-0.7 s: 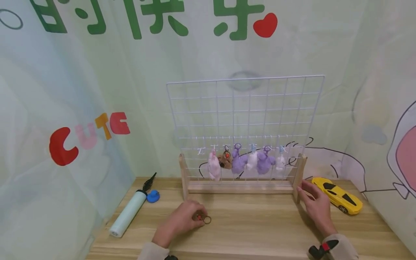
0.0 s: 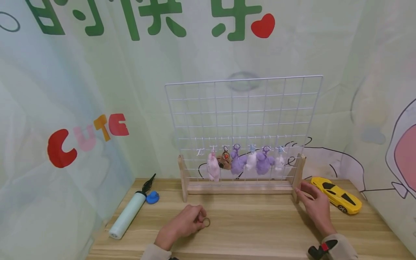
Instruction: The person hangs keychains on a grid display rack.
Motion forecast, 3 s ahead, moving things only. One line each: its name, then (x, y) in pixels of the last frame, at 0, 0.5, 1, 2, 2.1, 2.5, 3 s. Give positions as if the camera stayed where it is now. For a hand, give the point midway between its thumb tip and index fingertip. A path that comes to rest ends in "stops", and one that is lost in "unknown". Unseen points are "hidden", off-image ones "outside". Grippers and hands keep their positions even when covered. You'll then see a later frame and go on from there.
brown plush keychain with metal ring: (202, 222) (201, 228) (197, 221) (197, 188) (197, 185) (200, 172) (200, 170)
left hand: (198, 219) (198, 220) (194, 205) (189, 172) (189, 169) (188, 155) (189, 152)

